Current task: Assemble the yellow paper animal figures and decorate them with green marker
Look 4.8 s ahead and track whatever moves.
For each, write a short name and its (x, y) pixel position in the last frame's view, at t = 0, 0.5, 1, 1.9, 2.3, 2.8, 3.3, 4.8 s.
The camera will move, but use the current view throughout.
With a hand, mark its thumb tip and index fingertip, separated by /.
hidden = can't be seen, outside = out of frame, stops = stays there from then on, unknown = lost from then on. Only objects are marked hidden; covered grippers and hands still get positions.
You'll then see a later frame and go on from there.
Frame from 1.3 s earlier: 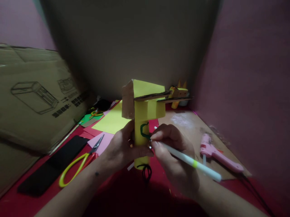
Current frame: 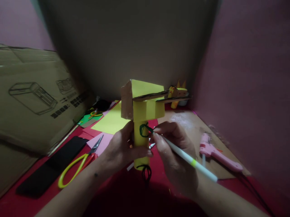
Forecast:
right hand: (154, 137)/(156, 136) (153, 140)/(154, 140) (154, 136)/(156, 135) (153, 139)/(155, 139) (154, 142)/(156, 142) (153, 140)/(154, 140) (154, 141)/(155, 142) (155, 144)/(156, 144)

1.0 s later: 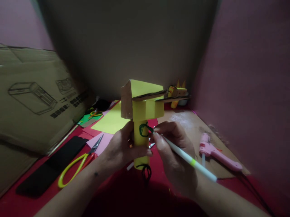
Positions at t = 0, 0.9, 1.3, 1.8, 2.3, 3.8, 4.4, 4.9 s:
right hand: (154, 135)/(156, 135) (153, 138)/(154, 138) (154, 142)/(155, 142) (152, 139)/(153, 139) (153, 141)/(155, 141) (154, 144)/(155, 144) stops

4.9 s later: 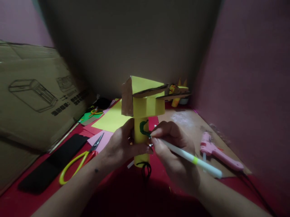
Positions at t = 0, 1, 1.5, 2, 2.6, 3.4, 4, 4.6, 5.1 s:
right hand: (156, 141)/(156, 141) (156, 141)/(158, 143) (156, 141)/(157, 141) (158, 138)/(161, 142) (159, 138)/(161, 141) (158, 139)/(161, 141) (160, 138)/(162, 141) (158, 138)/(163, 143) (154, 143)/(157, 146)

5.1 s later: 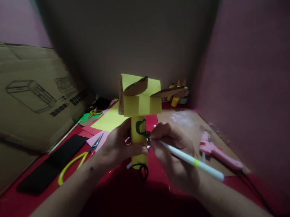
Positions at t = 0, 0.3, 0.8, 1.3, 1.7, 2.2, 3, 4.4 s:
right hand: (152, 142)/(155, 145) (152, 143)/(154, 143) (158, 138)/(161, 142) (155, 140)/(162, 146) (152, 142)/(155, 142) (151, 137)/(153, 138) (153, 142)/(154, 142) (152, 138)/(155, 139)

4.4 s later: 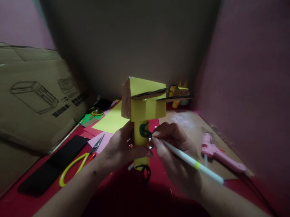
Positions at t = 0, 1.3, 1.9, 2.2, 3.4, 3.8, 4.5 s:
right hand: (154, 140)/(157, 141) (154, 141)/(158, 143) (156, 137)/(160, 140) (153, 141)/(158, 143) (156, 143)/(161, 148) (157, 143)/(160, 146) (155, 142)/(159, 145)

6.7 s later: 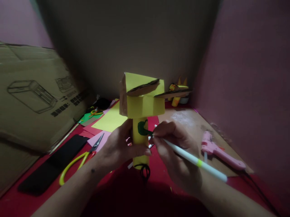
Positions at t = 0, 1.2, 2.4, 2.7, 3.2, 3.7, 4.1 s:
right hand: (156, 138)/(161, 144) (155, 137)/(158, 142) (157, 133)/(164, 135) (156, 136)/(161, 140) (157, 133)/(162, 135) stops

